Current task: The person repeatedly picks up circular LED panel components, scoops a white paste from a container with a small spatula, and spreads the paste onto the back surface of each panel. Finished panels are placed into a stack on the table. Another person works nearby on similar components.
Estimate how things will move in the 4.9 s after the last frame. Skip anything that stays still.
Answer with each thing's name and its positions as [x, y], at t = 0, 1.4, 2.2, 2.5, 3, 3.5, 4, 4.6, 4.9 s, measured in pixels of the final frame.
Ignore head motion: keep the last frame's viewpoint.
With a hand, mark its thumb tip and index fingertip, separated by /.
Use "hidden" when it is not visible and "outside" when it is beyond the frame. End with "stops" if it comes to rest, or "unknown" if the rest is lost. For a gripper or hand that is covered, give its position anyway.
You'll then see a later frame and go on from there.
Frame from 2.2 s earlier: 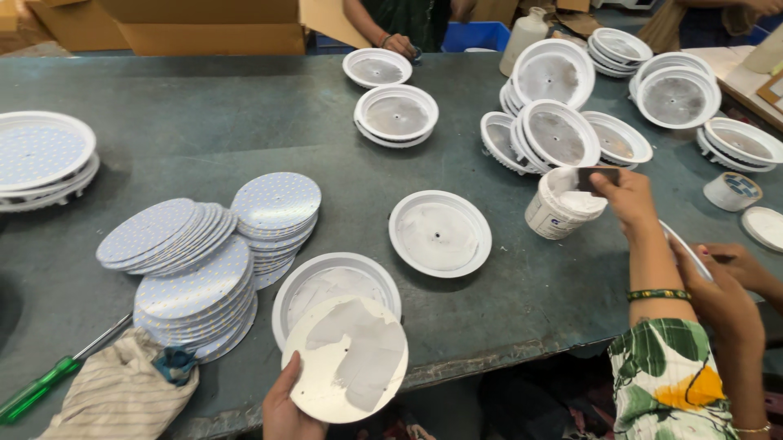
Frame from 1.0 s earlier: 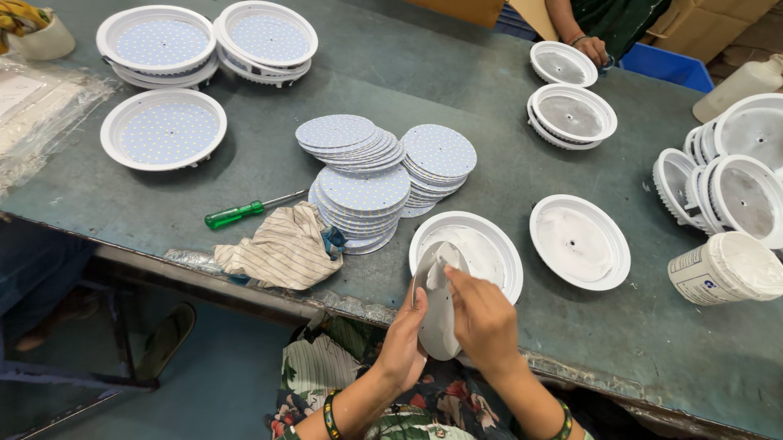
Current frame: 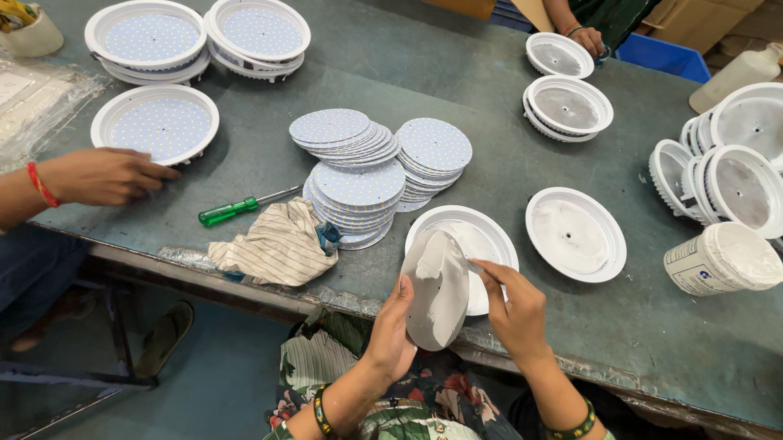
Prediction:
small dark paste spatula: [469, 264] [429, 264] [406, 268] [417, 286] [426, 323] [429, 261] [447, 325] [630, 321] [622, 318]
round LED panel disc: [436, 290] [422, 281] [414, 282] [416, 282] [408, 276] [418, 278] [425, 270] [483, 255] [478, 259]
left hand: [403, 280]/[429, 266] [386, 270]/[420, 256] [373, 256]/[418, 258] [370, 251]/[416, 247] [365, 249]/[406, 241] [377, 257]/[416, 250] [383, 247]/[423, 240] [498, 304]/[515, 269] [487, 330]/[494, 280]
right hand: [483, 275]/[477, 261] [446, 277]/[435, 256] [428, 279]/[414, 266] [431, 295]/[419, 283] [438, 335]/[429, 322] [442, 271]/[432, 255] [463, 337]/[453, 322] [646, 328]/[644, 316] [640, 325]/[634, 314]

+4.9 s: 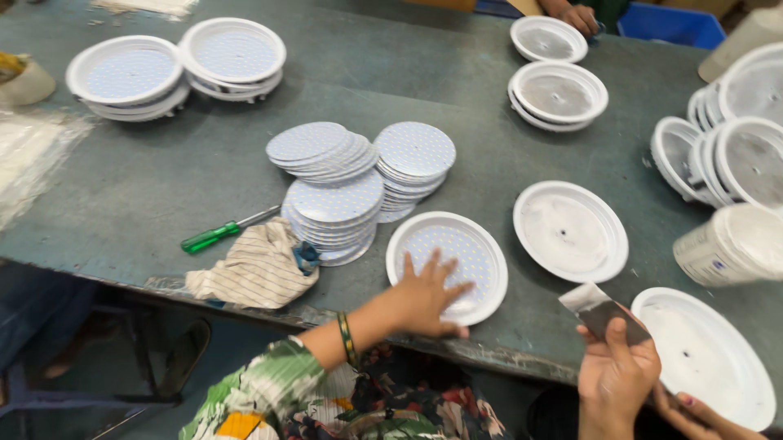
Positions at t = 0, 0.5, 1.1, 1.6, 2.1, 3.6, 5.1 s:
small dark paste spatula: [603, 314] [579, 282] [589, 308] [534, 300] [516, 295] [408, 265] [406, 266]
round LED panel disc: [447, 265] [425, 294] [184, 166] [176, 163] stops
white round light housing: [447, 268] [424, 294] [183, 163] [176, 161] stops
round LED panel disc: [307, 142] [307, 142] [307, 142] [303, 140] [264, 150] [390, 305] [383, 301]
left hand: [465, 337]/[471, 284] [392, 342]/[390, 327] [198, 189]/[206, 187] [342, 153]/[310, 124] [240, 154]/[242, 154] [341, 297]/[362, 261] [350, 295]/[364, 257]
right hand: [621, 321]/[616, 309] [595, 284]/[596, 276] [606, 309]/[611, 299] [556, 304]/[556, 292] [533, 298]/[530, 293] [416, 280]/[409, 261] [400, 266]/[401, 250]

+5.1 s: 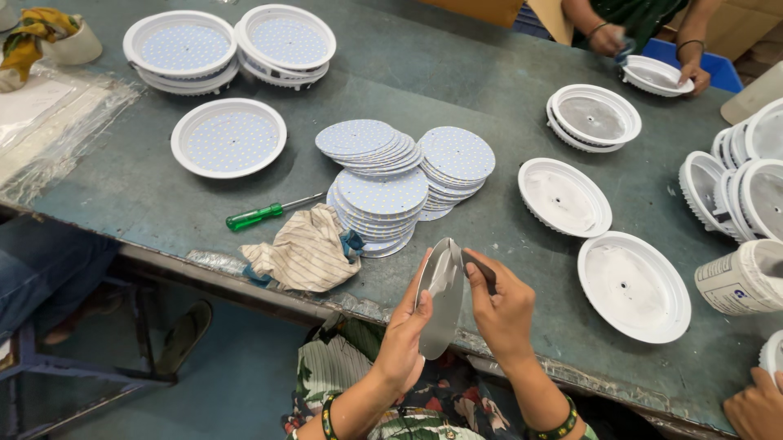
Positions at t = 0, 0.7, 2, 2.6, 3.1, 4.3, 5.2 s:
small dark paste spatula: [475, 266] [467, 273] [454, 356] [445, 338] [490, 286] [470, 327] [477, 306]
round LED panel disc: [439, 298] [434, 301] [433, 295] [439, 294] [460, 300] [449, 287] [453, 283]
left hand: [424, 289]/[432, 253] [403, 281]/[420, 251] [391, 267]/[434, 257] [399, 273]/[423, 249] [421, 277]/[446, 259] [416, 269]/[433, 241] [424, 275]/[434, 241]
right hand: [469, 265]/[469, 250] [464, 276]/[461, 259] [480, 368]/[468, 359] [469, 360]/[457, 346] [512, 309]/[498, 295] [492, 348]/[478, 332] [495, 327]/[487, 310]

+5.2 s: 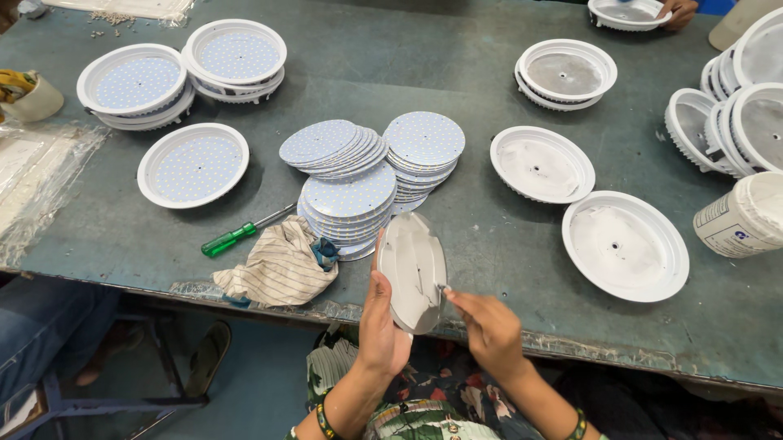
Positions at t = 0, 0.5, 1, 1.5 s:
small dark paste spatula: [445, 291] [448, 244] [424, 301] [536, 301]
round LED panel disc: [411, 273] [416, 270] [399, 266] [443, 229]
left hand: [374, 270]/[387, 233] [372, 272]/[385, 238] [366, 267]/[366, 231] [402, 210]/[422, 189]
right hand: [467, 309]/[454, 294] [471, 259]/[456, 244] [444, 316]/[432, 302] [534, 302]/[536, 289]

